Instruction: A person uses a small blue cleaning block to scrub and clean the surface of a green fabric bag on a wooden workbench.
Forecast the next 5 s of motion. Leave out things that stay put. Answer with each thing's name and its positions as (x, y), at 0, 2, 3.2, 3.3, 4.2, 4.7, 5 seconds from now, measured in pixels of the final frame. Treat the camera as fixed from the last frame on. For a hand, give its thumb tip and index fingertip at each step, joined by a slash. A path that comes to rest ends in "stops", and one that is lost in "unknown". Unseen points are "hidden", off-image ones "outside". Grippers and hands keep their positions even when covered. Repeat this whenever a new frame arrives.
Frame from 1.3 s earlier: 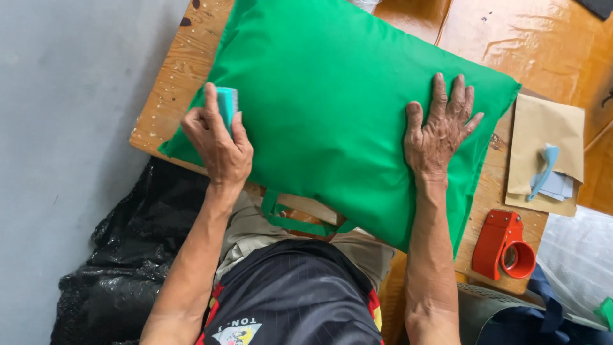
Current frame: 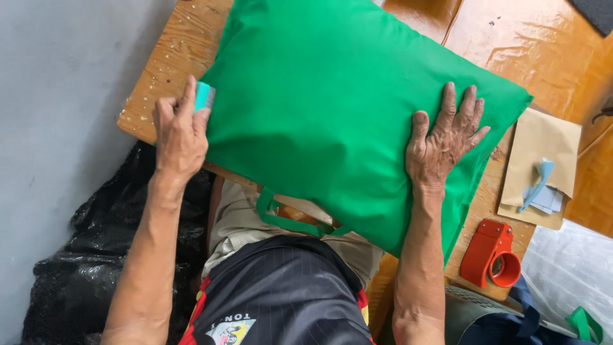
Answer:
teal cleaning block brush: (204, 99) hidden (253, 159) (271, 186) (218, 60) outside (515, 79)
right hand: (419, 112)/(451, 86) (423, 106)/(452, 82) (334, 139)/(354, 102) (281, 179)/(270, 137) (247, 59)/(225, 50) (383, 13)/(380, 3) (521, 92)/(530, 80)

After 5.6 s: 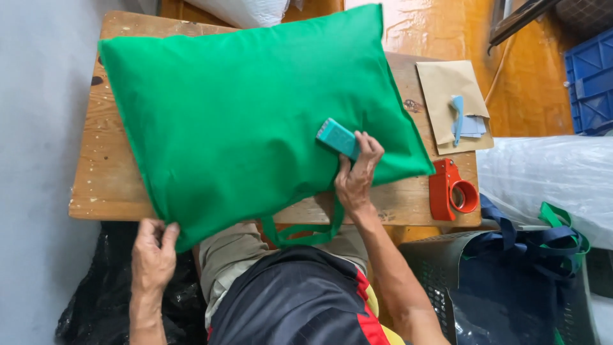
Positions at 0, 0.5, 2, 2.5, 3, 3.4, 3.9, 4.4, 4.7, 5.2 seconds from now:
green fabric bag: (259, 125) (260, 104) (260, 96) (267, 86) (276, 85) (277, 101) stops
teal cleaning block brush: (339, 139) (332, 128) (433, 85) stops
small light blue handled brush: (458, 118) (458, 118) (471, 83) (400, 119) (356, 144) (243, 169) (247, 174) (245, 191) (251, 172) (251, 185)
left hand: (175, 226)/(168, 231) (270, 229)/(255, 241) (138, 149)/(128, 166) (186, 142)/(159, 127) (187, 150)/(143, 156) (244, 190)/(238, 184) (236, 158)/(247, 160) (235, 162)/(248, 155) (239, 163)/(249, 153) (240, 191)/(226, 176)
right hand: (346, 152)/(359, 133) (334, 151)/(343, 130) (465, 102)/(468, 92) (392, 123)/(399, 123) (353, 146)/(355, 126) (251, 172)/(241, 162) (249, 177)/(249, 176) (249, 191)/(244, 185) (253, 180)/(248, 172) (254, 188)/(247, 180)

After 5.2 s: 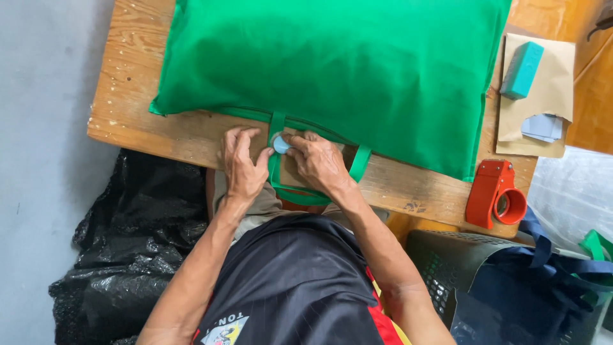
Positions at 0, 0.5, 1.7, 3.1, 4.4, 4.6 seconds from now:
small light blue handled brush: (284, 145) (284, 108) (367, 150) (353, 178) (365, 155) (352, 165)
left hand: (270, 149)/(260, 129) (272, 155)/(266, 134) (351, 171)/(349, 169) (361, 143)/(366, 140) (372, 141)/(382, 119) (369, 136)/(380, 125)
right hand: (287, 150)/(282, 139) (289, 118)/(282, 103) (373, 158)/(372, 144) (356, 185)/(355, 173) (366, 162)/(366, 152) (357, 170)/(356, 160)

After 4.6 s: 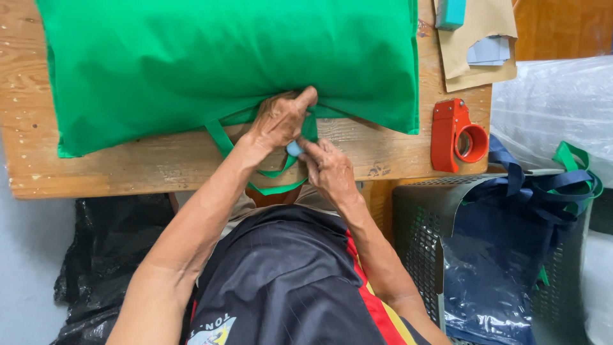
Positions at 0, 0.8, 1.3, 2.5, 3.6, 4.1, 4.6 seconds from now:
small light blue handled brush: (296, 149) (294, 162) (282, 157) (305, 139) (294, 145) (277, 146) (281, 149)
left hand: (308, 114)/(314, 99) (294, 148)/(283, 128) (261, 167)/(259, 161) (275, 157)/(272, 152) (237, 150)/(232, 146) stops
right hand: (303, 153)/(298, 143) (293, 167)/(290, 156) (286, 165)/(281, 153) (309, 147)/(306, 134) (300, 154)/(299, 142) (283, 155)/(279, 140) (290, 156)/(283, 145)

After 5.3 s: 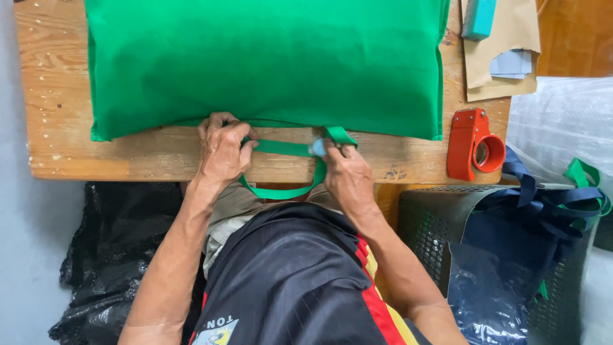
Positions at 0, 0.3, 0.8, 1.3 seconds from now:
small light blue handled brush: (320, 149) (337, 160) (319, 181) (276, 169)
left hand: (253, 145)/(253, 140) (260, 149)/(257, 148) (270, 158)/(260, 155) (254, 169)/(237, 169)
right hand: (326, 158)/(322, 144) (343, 169)/(343, 160) (320, 188)/(321, 165) (271, 181)/(269, 175)

